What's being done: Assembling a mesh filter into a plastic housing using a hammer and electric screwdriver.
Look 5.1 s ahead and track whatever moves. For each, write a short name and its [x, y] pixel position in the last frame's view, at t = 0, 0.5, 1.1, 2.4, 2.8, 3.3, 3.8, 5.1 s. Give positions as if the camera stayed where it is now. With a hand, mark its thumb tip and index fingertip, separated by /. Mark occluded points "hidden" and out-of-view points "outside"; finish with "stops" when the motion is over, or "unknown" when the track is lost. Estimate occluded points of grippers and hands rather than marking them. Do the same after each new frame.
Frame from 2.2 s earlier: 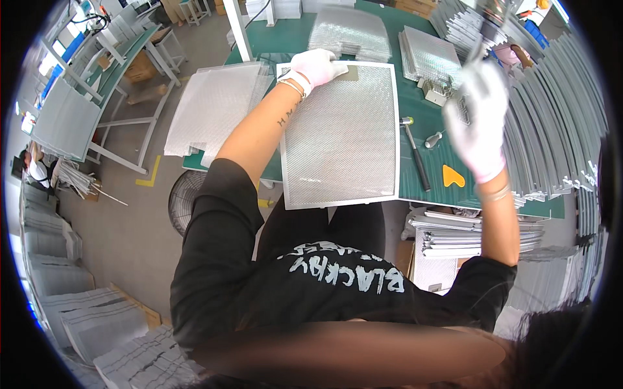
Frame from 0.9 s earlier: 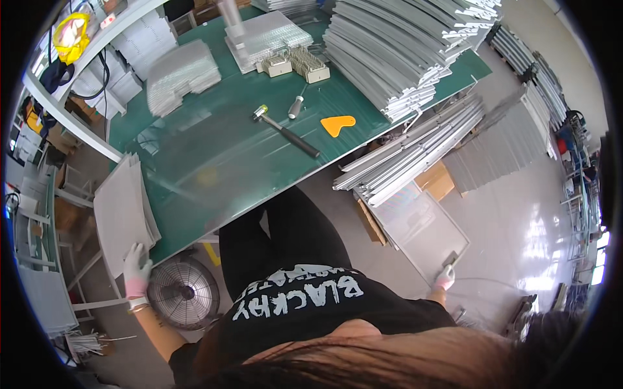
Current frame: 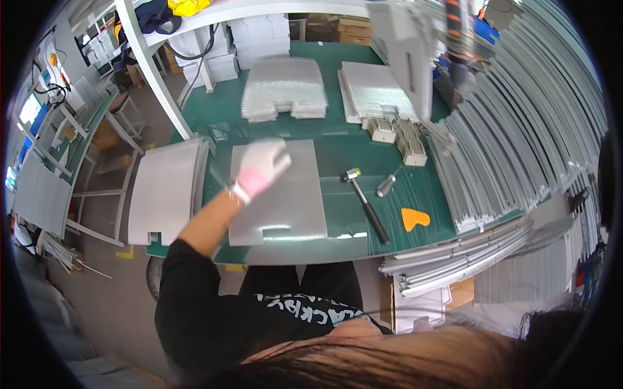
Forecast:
see-through notched mesh sheet: [284, 85] [284, 85] [284, 76] [278, 155] [278, 190] [277, 193] [278, 193] hidden
shiny notched mesh sheet: [378, 89] [378, 89] [378, 89] [378, 89] [378, 89] [378, 89] [378, 89] [289, 187]
left hand: [291, 160]/[285, 145] [267, 104]/[250, 91] [262, 90]/[248, 86] [235, 176]/[225, 155] [249, 229]/[233, 215] [251, 234]/[234, 219] [250, 234]/[242, 211] [250, 222]/[232, 197]
right hand: [432, 324]/[437, 326] [370, 150]/[370, 135] [310, 73]/[319, 58] [331, 158]/[326, 134] [314, 219]/[322, 195] [314, 223]/[321, 199] [340, 144]/[346, 140] [324, 217]/[339, 183]

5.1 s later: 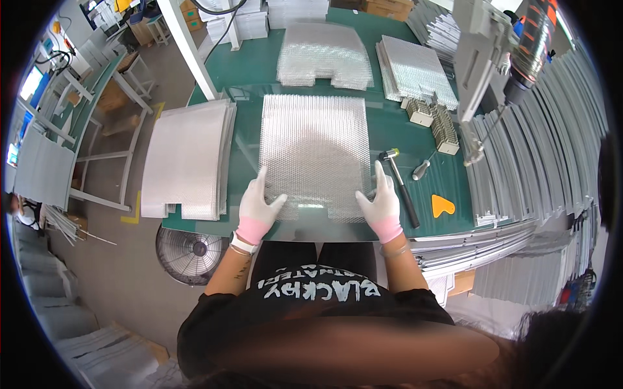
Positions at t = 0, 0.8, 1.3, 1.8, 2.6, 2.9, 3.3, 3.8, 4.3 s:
shiny notched mesh sheet: [315, 157] [313, 163] [314, 164] [312, 184] [313, 191] [309, 189] [310, 190] [321, 207] [320, 210]
beige plastic latch: hidden hidden [418, 107] [379, 151] [322, 252] [317, 256] [321, 249] [348, 256] [352, 261]
left hand: [281, 195]/[262, 167] [284, 198]/[267, 171] [281, 200]/[276, 168] [295, 249]/[301, 255] [298, 248]/[308, 249] [309, 248]/[315, 251] [312, 270]/[318, 268] [348, 245]/[361, 223] [346, 251]/[355, 229]
right hand: [360, 195]/[379, 163] [352, 194]/[362, 175] [407, 130]/[407, 119] [386, 165]/[391, 163] [330, 249]/[322, 247] [338, 240]/[330, 242] [330, 245]/[325, 244] [361, 245]/[351, 244] [353, 247]/[349, 246]

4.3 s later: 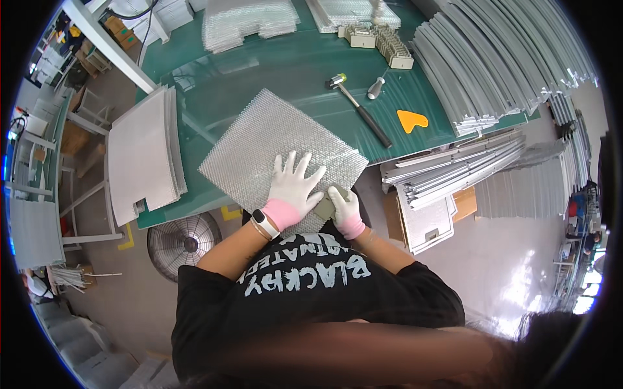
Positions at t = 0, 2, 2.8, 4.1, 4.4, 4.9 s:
shiny notched mesh sheet: [280, 159] [264, 114] [264, 114] [264, 92] [262, 101] [262, 103]
beige plastic latch: [330, 202] [272, 156] [272, 156] [266, 131] [270, 141] [277, 138]
bendable frame strip: hidden [281, 212] [338, 249] [350, 212] [363, 212] [362, 204]
left hand: [320, 194]/[323, 167] [163, 201]/[188, 192] [294, 200]/[297, 190] [315, 120]/[319, 117] [316, 125]/[325, 122] [219, 154]/[226, 144]
right hand: [330, 189]/[326, 189] [414, 167]/[403, 171] [323, 139]/[322, 138] [337, 161]/[333, 138] [323, 122]/[320, 114] [322, 118]/[329, 123]

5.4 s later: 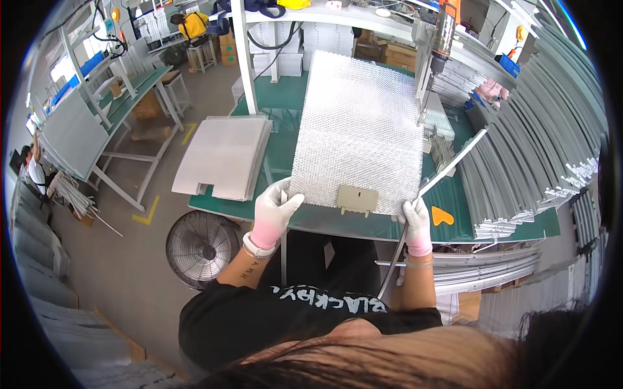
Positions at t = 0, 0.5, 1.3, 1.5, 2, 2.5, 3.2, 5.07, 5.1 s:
shiny notched mesh sheet: [360, 134] [326, 99] [340, 117] [340, 128] [333, 171] [332, 163] [338, 169] [350, 165] [350, 168]
beige plastic latch: [357, 199] [319, 185] [332, 180] [332, 186] [327, 205] [328, 199] [328, 196] hidden hidden
bendable frame strip: [391, 267] [329, 262] [325, 211] [327, 208] [326, 207] [328, 203] [327, 199] [475, 145] [475, 148]
left hand: [300, 199]/[293, 179] [244, 177]/[251, 163] [286, 178]/[286, 165] [278, 163]/[280, 144] [279, 182]/[279, 170] [275, 145]/[273, 127] [277, 153]/[279, 138] [291, 156]/[293, 155] [288, 166]/[293, 166]
right hand: [405, 201]/[402, 200] [396, 177]/[396, 179] [381, 178]/[380, 167] [396, 167]/[394, 152] [384, 178]/[384, 169] [402, 147]/[402, 137] [411, 152]/[410, 149] [420, 166]/[418, 165] [418, 170]/[416, 169]

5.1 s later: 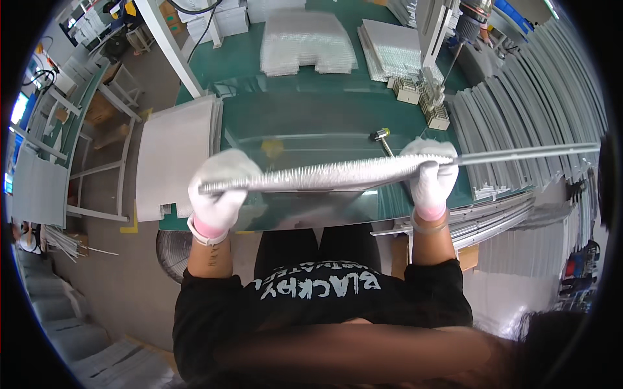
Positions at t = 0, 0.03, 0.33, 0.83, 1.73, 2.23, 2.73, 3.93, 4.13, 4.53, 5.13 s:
shiny notched mesh sheet: [329, 177] [329, 183] [324, 249] [321, 247] [332, 163] [333, 193] [328, 248] [317, 133] [321, 129] [319, 129] [318, 152]
beige plastic latch: hidden hidden [314, 195] [316, 192] [323, 180] [319, 188] [317, 193] [314, 181] stops
bendable frame strip: [506, 154] [507, 160] [316, 188] [318, 186] [329, 183] [503, 179] [318, 186] [315, 187] stops
left hand: [244, 187]/[247, 180] [244, 203]/[251, 195] [273, 224]/[289, 203] [291, 196]/[305, 188] [247, 160]/[243, 155] [247, 228]/[253, 220] [274, 239]/[301, 215] [282, 179]/[250, 155] [282, 188]/[255, 166] [273, 185]/[253, 168] [230, 133]/[231, 127]
right hand: [424, 162]/[420, 156] [422, 169]/[417, 163] [417, 271]/[410, 251] [414, 259]/[413, 246] [420, 154]/[414, 143] [421, 187]/[411, 180] [423, 267]/[413, 251] [407, 116]/[408, 111] [406, 111]/[406, 110] [405, 110]/[409, 122] [407, 137]/[412, 116]

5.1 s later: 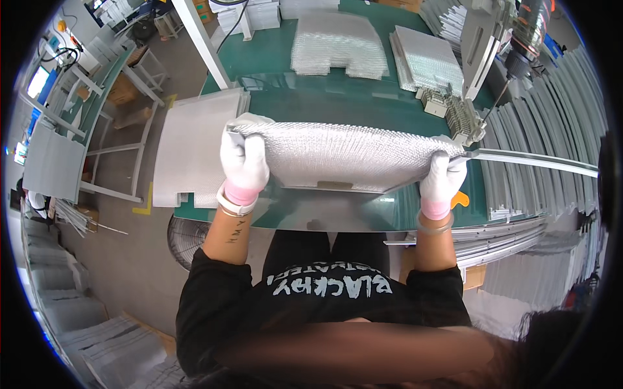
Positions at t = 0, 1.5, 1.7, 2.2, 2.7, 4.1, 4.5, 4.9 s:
shiny notched mesh sheet: [344, 158] [347, 172] [340, 171] [339, 174] [321, 149] [316, 152] [316, 147] [311, 142]
beige plastic latch: [335, 185] [332, 217] [330, 217] [328, 219] [305, 200] [255, 141] [258, 137] [256, 132]
bendable frame strip: [335, 191] [333, 223] [331, 223] [328, 225] [305, 207] [304, 113] [303, 109] [301, 103]
black-handled hammer: [418, 182] [418, 182] [418, 182] [418, 182] [418, 182] [439, 202] [414, 205] [414, 205]
orange and black electric screwdriver: [530, 31] [530, 31] [530, 31] [530, 31] [530, 31] [530, 31] [500, 17] [546, 52]
left hand: [258, 130]/[259, 123] [291, 133]/[255, 114] [278, 135]/[256, 113] [276, 131]/[254, 111] [245, 105]/[235, 84] [420, 171]/[401, 165] [420, 162]/[407, 165] [420, 158]/[406, 162]
right hand: [431, 151]/[438, 131] [394, 154]/[357, 130] [393, 150]/[355, 129] [389, 149]/[354, 128] [433, 165]/[440, 144] [436, 219]/[440, 190] unknown

